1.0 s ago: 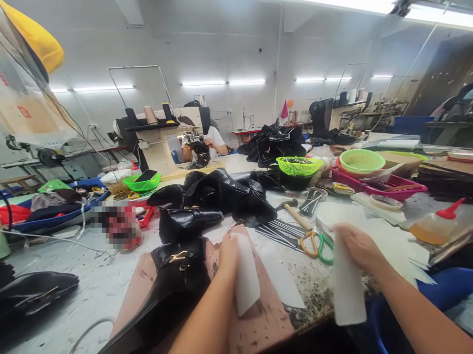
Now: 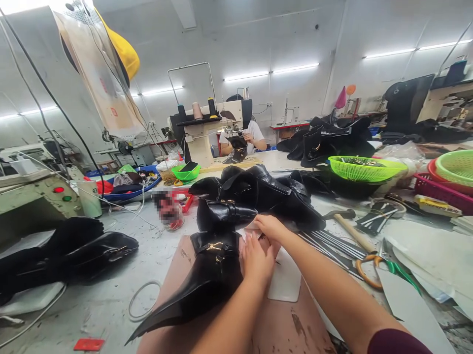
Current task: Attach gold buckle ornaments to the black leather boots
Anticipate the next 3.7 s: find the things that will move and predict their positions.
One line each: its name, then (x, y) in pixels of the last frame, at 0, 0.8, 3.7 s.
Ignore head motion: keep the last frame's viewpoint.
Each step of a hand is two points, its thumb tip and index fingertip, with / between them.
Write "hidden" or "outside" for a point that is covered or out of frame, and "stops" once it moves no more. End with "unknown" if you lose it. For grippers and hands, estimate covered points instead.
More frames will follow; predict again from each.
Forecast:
left hand: (268, 248)/(254, 233) (267, 253)/(262, 242) outside/(225, 310)

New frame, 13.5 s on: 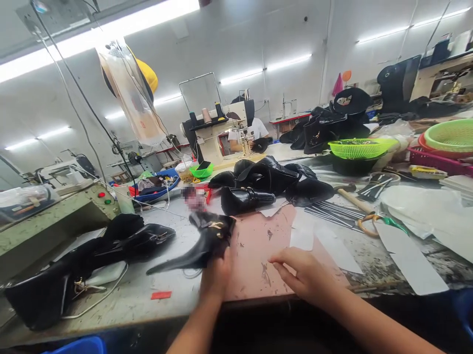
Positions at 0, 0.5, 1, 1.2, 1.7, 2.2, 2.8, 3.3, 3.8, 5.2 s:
black leather boot upper with gold buckle: (241, 232) (230, 236) (229, 236) (223, 240) (220, 244) (225, 238) (230, 230) (229, 240) (242, 233) (250, 242)
right hand: (278, 263)/(268, 262) (253, 243)/(254, 216) (256, 245)/(251, 219) (256, 250)/(248, 225) (255, 256)/(240, 236) (252, 251)/(238, 236) (256, 253)/(244, 246) (247, 251)/(253, 248) (246, 254)/(243, 249) (248, 265)/(243, 251)

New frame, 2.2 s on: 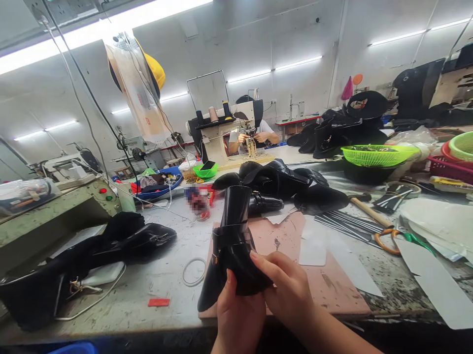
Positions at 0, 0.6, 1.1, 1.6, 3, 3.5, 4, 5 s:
black leather boot upper with gold buckle: (235, 251) (241, 242) (238, 253) (252, 244) (261, 256) (265, 258) (262, 245) (252, 239)
left hand: (236, 267)/(241, 251) (232, 262)/(238, 246) (220, 287)/(241, 252) (245, 282)/(242, 260) (232, 269)/(237, 257) (239, 265)/(247, 255) (241, 271)/(250, 253) (246, 267)/(263, 254)
right hand: (265, 267)/(251, 252) (269, 271)/(258, 264) (259, 266)/(264, 263) (257, 270)/(253, 263) (260, 284)/(253, 264) (267, 288)/(257, 260) (263, 270)/(256, 253) (260, 293)/(265, 243)

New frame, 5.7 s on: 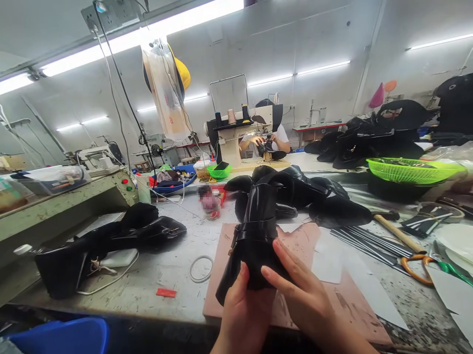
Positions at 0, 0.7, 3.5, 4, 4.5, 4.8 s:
black leather boot upper with gold buckle: (255, 244) (239, 259) (253, 270) (256, 266) (257, 258) (253, 260)
left hand: (246, 260)/(262, 256) (244, 264)/(266, 265) unknown
right hand: (274, 284)/(261, 273) (279, 280)/(260, 261) (284, 275)/(272, 253) (279, 248)/(273, 232) (286, 268)/(278, 247) (286, 262)/(286, 253)

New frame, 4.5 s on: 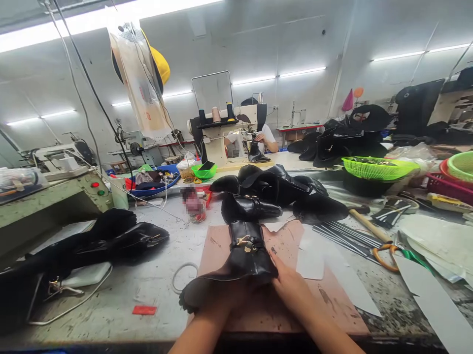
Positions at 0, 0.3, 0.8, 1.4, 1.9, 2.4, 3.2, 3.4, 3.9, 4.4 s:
black leather boot upper with gold buckle: (244, 264) (240, 266) (263, 207) (245, 272) (249, 264) (245, 258) (244, 268) stops
thin black strip with white backing: hidden hidden hidden hidden hidden hidden (339, 230) (282, 299) (273, 337) (264, 326)
right hand: (272, 272)/(265, 250) (272, 267)/(273, 256) (278, 228)/(279, 222) (268, 257)/(263, 257) (268, 264)/(260, 258) (304, 231)/(301, 232) (346, 242)/(337, 236) (319, 302)/(303, 295) (277, 348)/(267, 340) (272, 334)/(267, 343)

